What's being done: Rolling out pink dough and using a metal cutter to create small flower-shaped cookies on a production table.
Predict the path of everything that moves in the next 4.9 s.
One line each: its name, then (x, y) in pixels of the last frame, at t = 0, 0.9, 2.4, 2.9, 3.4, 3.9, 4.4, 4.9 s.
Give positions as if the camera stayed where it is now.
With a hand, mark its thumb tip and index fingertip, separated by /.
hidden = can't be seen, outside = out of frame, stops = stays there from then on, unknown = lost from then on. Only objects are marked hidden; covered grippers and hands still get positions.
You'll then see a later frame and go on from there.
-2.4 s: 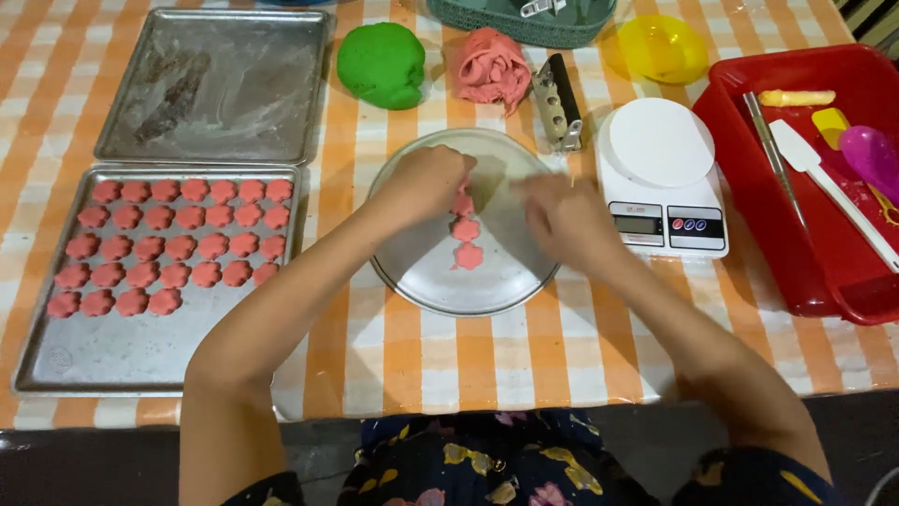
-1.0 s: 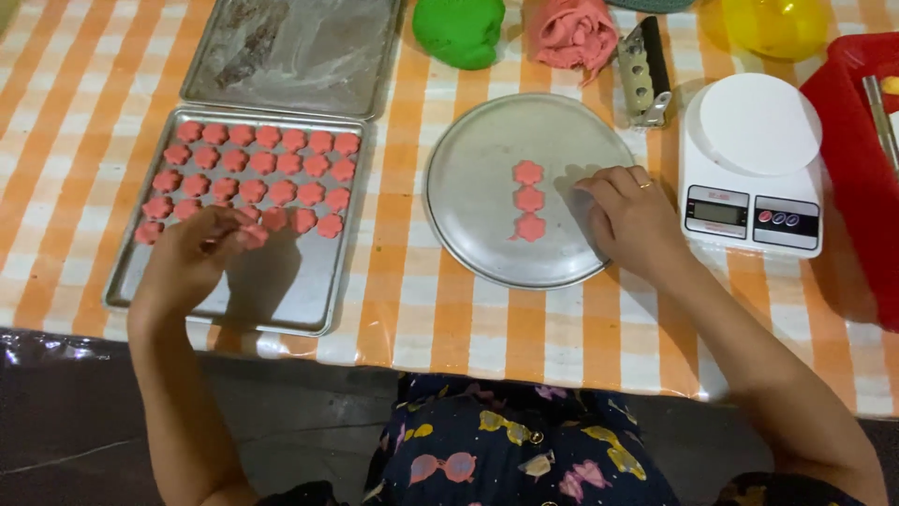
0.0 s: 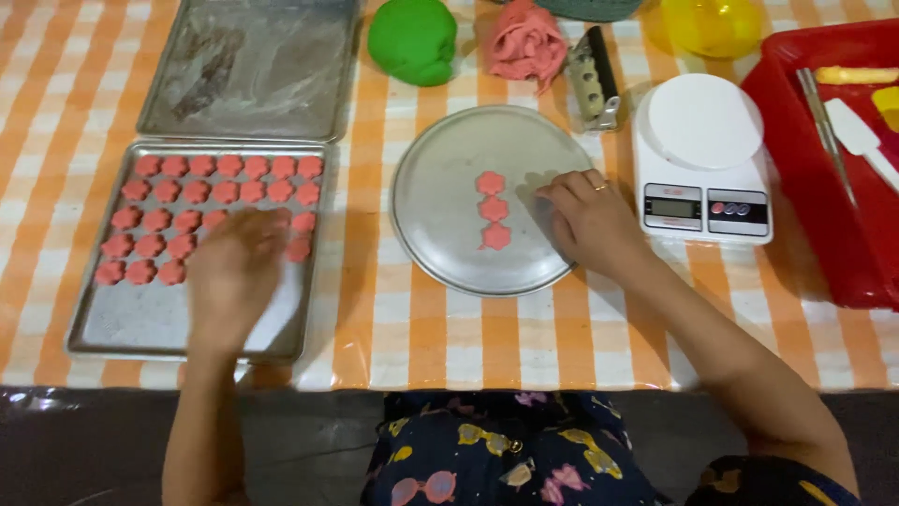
pink flower-shaped cookie: (490, 183) (493, 180) hidden (261, 277) stops
pink flower-shaped cookie: (493, 209) (493, 209) (493, 209) (430, 232) (363, 255) (293, 280) stops
left hand: (282, 236)/(286, 226) (491, 179)/(506, 171) (305, 243)/(298, 239) (501, 238)/(499, 215) (484, 216)/(502, 199) (293, 274)/(298, 261) (287, 274)/(289, 263) (286, 271)/(290, 265)

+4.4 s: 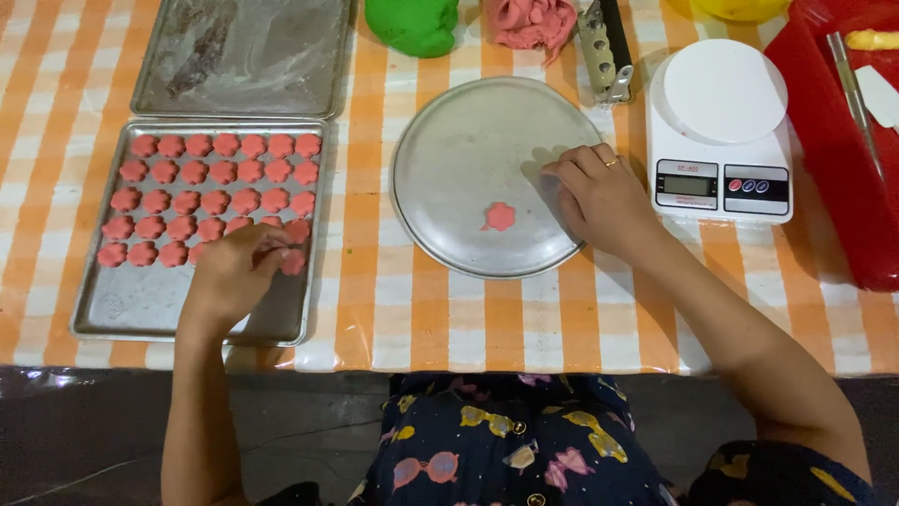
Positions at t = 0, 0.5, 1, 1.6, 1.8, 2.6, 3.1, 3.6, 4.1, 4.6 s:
pink flower-shaped cookie: (500, 216) (500, 216) (500, 216) (503, 218) (504, 218) (479, 212) (97, 266) (101, 282) stops
left hand: (287, 253)/(289, 242) (286, 250)/(290, 244) (464, 220)/(475, 206) (494, 220)/(496, 214) (498, 227)/(497, 213) (482, 229)/(488, 218) (87, 269)/(78, 262) (81, 288)/(95, 280) (81, 289)/(102, 280) (1, 325)/(13, 289)

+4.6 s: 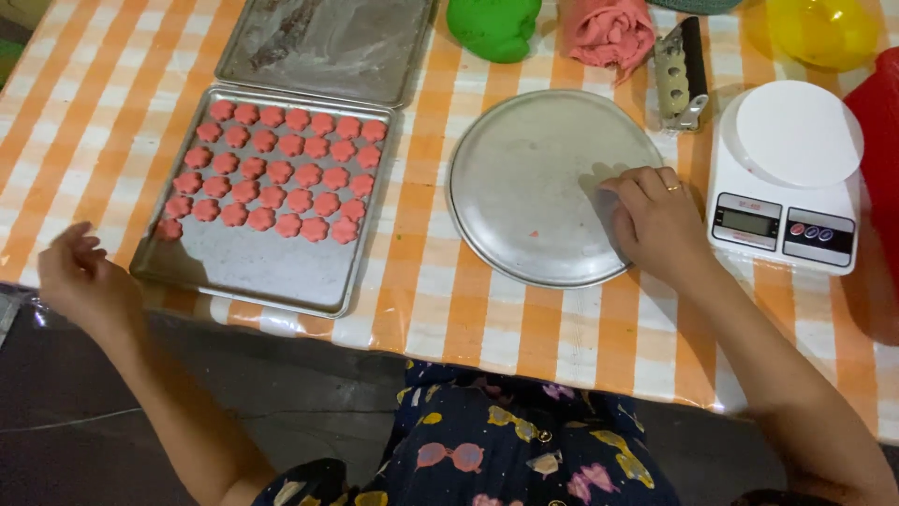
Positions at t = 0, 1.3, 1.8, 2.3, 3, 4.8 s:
large lump of pink dough: (611, 32) (611, 32) (620, 22) (619, 12) (619, 12) (618, 23)
palm-sized piece of pink dough: hidden hidden (678, 12) (712, 53) hidden (817, 123)
left hand: (75, 259)/(90, 228) (600, 112)/(618, 46) (616, 16)/(624, 4) (685, 99)/(689, 103) (697, 41)/(730, 14) (587, 53)/(580, 62)
right hand: (625, 204)/(604, 185) (566, 24)/outside outside outside (780, 98)/(780, 75) unknown

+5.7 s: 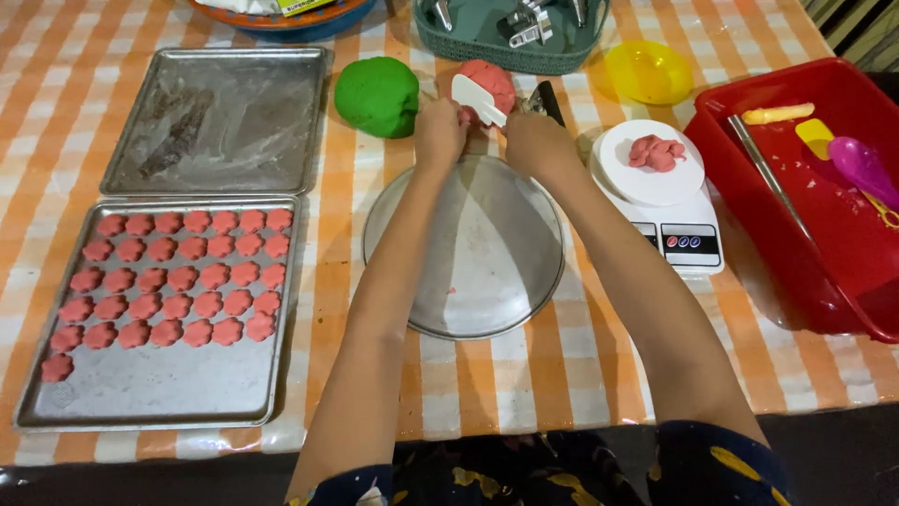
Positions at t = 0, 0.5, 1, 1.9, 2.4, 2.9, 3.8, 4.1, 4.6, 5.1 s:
palm-sized piece of pink dough: (656, 153) (656, 153) (656, 153) (656, 153) (656, 153) (618, 151) (494, 143) (529, 159) (501, 131) (529, 161)
small scrap of pink dough: (465, 117) (464, 116) (461, 120) (633, 50) (639, 129) hidden hidden hidden hidden hidden
white spatula: (494, 115) (484, 112) (486, 122) (749, 87) (819, 194) hidden hidden hidden hidden hidden
left hand: (461, 120)/(460, 121) (456, 123)/(461, 123) (460, 122)/(456, 117) (633, 64)/(643, 49) (606, 158)/(637, 106) (704, 76)/(755, 42) (567, 110)/(590, 72) (548, 109)/(552, 148) (460, 47)/(498, 111) (529, 65)/(544, 0)
right hand: (513, 143)/(516, 143) (502, 138)/(504, 142) (506, 148)/(503, 153) (751, 139)/(736, 154) (834, 209)/(832, 242) (633, 149)/(623, 131) (584, 80)/(551, 106) (588, 51)/(557, 60) (545, 67)/(511, 93) (579, 120)/(574, 89)

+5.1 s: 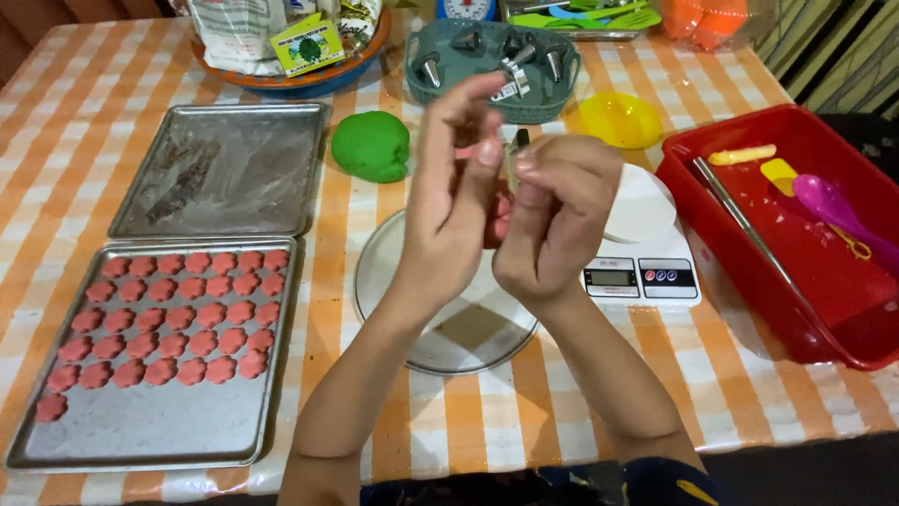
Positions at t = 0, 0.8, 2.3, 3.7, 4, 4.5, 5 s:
palm-sized piece of pink dough: (499, 218) (464, 191) (495, 225) (523, 209) (496, 218) (508, 216) (496, 187)
left hand: (487, 140)/(500, 84) (408, 134)/(453, 166) (446, 149)/(485, 204) (481, 144)/(527, 160) (498, 148)/(511, 190) (470, 155)/(512, 202) (431, 137)/(483, 161)
right hand: (533, 187)/(527, 160) (498, 150)/(465, 93) (613, 145)/(563, 149) (602, 125)/(553, 195) (524, 107)/(508, 173) (579, 99)/(527, 91) (557, 130)/(516, 160)

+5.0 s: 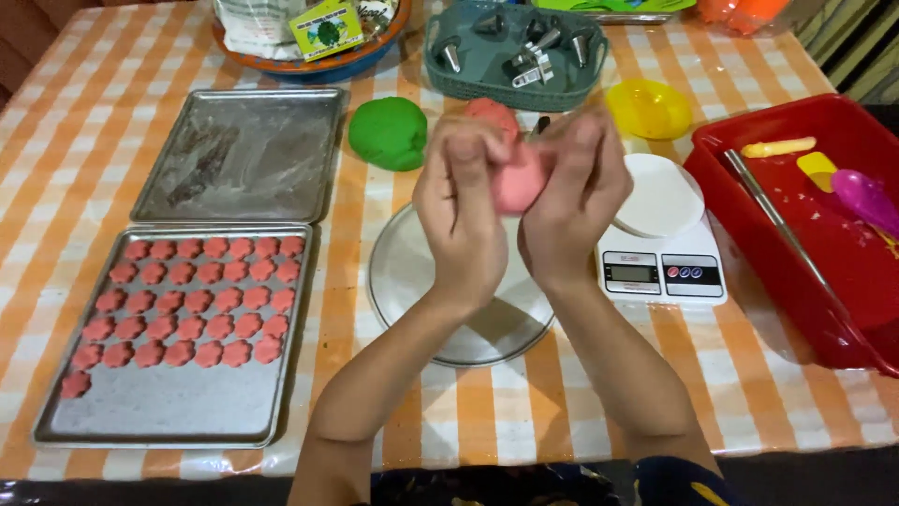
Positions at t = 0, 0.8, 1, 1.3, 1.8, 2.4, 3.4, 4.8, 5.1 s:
palm-sized piece of pink dough: (517, 181) (540, 240) (509, 239) (528, 222) (475, 208) (491, 232) (490, 221) (541, 214) (554, 321)
left hand: (452, 129)/(505, 155) (540, 160)/(568, 195) (439, 153)/(491, 203) (463, 163)/(516, 176) (403, 102)/(441, 132) (475, 127)/(503, 41) (484, 131)/(475, 32) (510, 171)/(496, 82) (477, 254)/(473, 131)
right hand: (585, 122)/(539, 154) (664, 155)/(686, 86) (616, 103)/(558, 113) (643, 114)/(575, 167) (510, 220)/(485, 203) (518, 140)/(492, 177) (519, 143)/(531, 73) (532, 216)/(493, 155) (564, 235)/(507, 166)

